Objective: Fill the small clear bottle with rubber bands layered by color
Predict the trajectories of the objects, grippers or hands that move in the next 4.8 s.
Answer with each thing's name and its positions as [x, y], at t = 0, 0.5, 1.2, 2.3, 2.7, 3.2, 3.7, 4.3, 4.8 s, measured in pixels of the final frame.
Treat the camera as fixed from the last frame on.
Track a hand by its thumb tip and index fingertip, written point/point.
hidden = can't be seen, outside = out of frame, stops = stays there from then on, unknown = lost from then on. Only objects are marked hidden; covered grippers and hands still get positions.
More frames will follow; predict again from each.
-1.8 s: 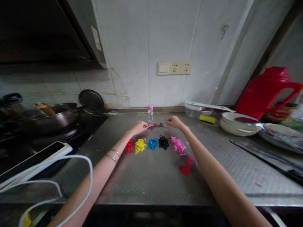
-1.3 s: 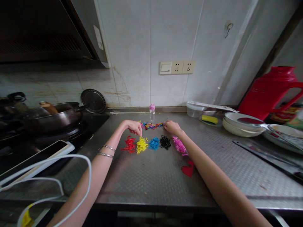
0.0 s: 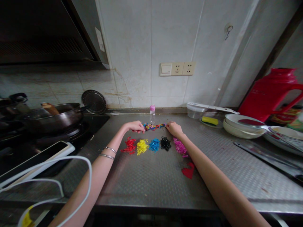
red rubber band: hidden hidden hidden [146, 135] [145, 135] [145, 135] [145, 135] [142, 136] [132, 138]
black rubber band: hidden hidden hidden [151, 124] [163, 136] [166, 138] hidden hidden hidden
left hand: [145, 132]/[144, 134] [144, 129]/[144, 131] [147, 131]/[147, 131] [152, 126]/[152, 128] [163, 138]/[164, 138] [166, 137]/[166, 137] [141, 134]/[143, 133] [141, 135]/[141, 136] [133, 138]/[130, 137]
right hand: [167, 126]/[167, 128] [168, 126]/[168, 127] [168, 136]/[169, 136] [162, 129]/[156, 124] [171, 126]/[167, 124] [173, 129]/[170, 128] [173, 129]/[170, 127] [169, 127]/[168, 128] [157, 131]/[156, 129]

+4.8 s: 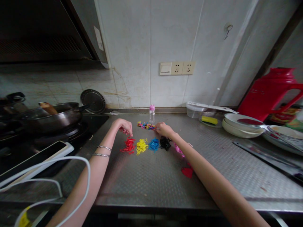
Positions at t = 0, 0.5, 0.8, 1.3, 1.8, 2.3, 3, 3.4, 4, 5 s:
red rubber band: hidden hidden hidden hidden hidden hidden hidden hidden [155, 126] [148, 134]
left hand: [132, 138]/[130, 136] [136, 133]/[132, 133] [136, 132]/[132, 133] [136, 132]/[131, 133] [136, 132]/[132, 133] [134, 127]/[134, 127] [138, 125]/[138, 125] unknown
right hand: [157, 130]/[155, 129] [159, 129]/[156, 129] [160, 129]/[156, 130] [160, 130]/[156, 130] [160, 129]/[156, 129] [152, 129]/[149, 128] [131, 147]/[125, 147] [148, 128]/[143, 127] [155, 127]/[154, 123] [150, 137]/[146, 135]

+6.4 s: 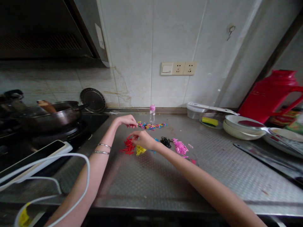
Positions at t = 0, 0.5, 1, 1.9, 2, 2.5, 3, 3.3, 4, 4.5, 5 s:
left hand: [138, 126]/[137, 128] [138, 126]/[138, 127] [144, 128]/[143, 128] [140, 128]/[138, 128] [139, 128]/[138, 129] [133, 132]/[133, 132] [133, 134]/[131, 135] [137, 124]/[136, 125] [137, 127]/[137, 130] [134, 129]/[135, 131] [134, 129]/[135, 131]
right hand: [135, 141]/[129, 137] [147, 127]/[143, 125] [171, 121]/[169, 119] [177, 122]/[175, 121] [177, 122]/[175, 121] [175, 123]/[173, 123] [168, 127]/[165, 124] [168, 128]/[166, 127] [169, 126]/[167, 125] [166, 126]/[166, 126] [163, 126]/[160, 125]

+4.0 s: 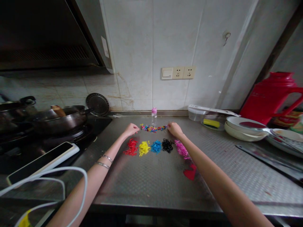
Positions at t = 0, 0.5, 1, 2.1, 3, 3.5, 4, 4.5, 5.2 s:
left hand: [140, 129]/[139, 132] [137, 131]/[138, 132] [137, 131]/[137, 133] [141, 129]/[140, 128] [142, 127]/[141, 128] [143, 125]/[143, 125] [164, 141]/[166, 141] [166, 143]/[166, 144] [143, 129]/[144, 131]
right hand: [170, 127]/[168, 127] [168, 128]/[167, 128] [164, 128]/[162, 127] [167, 134]/[163, 133] [167, 135]/[163, 134] [169, 134]/[165, 133] [173, 133]/[169, 131] stops

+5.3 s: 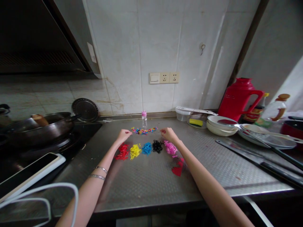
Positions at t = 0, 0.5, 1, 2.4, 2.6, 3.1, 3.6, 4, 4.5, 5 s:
left hand: [132, 133]/[133, 135] [132, 133]/[133, 134] [132, 132]/[133, 134] [132, 133]/[133, 133] [131, 131]/[132, 131] [134, 128]/[133, 129] [134, 129]/[134, 129] [134, 128]/[134, 129] [138, 139]/[138, 139] [136, 141]/[136, 142]
right hand: [163, 133]/[160, 131] [159, 129]/[157, 126] [158, 128]/[157, 125] [171, 137]/[167, 136] stops

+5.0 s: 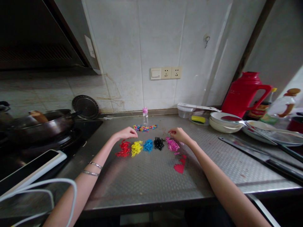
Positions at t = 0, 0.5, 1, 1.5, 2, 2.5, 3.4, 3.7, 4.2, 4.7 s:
blue rubber band: hidden hidden hidden [150, 128] [150, 134] hidden hidden hidden hidden hidden
left hand: [137, 138]/[137, 139] [132, 131]/[133, 132] [128, 133]/[129, 133] [128, 133]/[129, 133] [129, 132]/[130, 132] [150, 134]/[148, 135] [167, 136]/[166, 136] [160, 133]/[160, 133] [126, 131]/[127, 132] [125, 133]/[126, 132]
right hand: [172, 134]/[168, 133] [157, 129]/[155, 127] [154, 128]/[153, 127] [154, 130]/[151, 128] [154, 138]/[150, 136] [169, 129]/[165, 127] [174, 130]/[171, 129] [174, 130]/[171, 129] [173, 132]/[170, 131] [160, 131]/[157, 130]

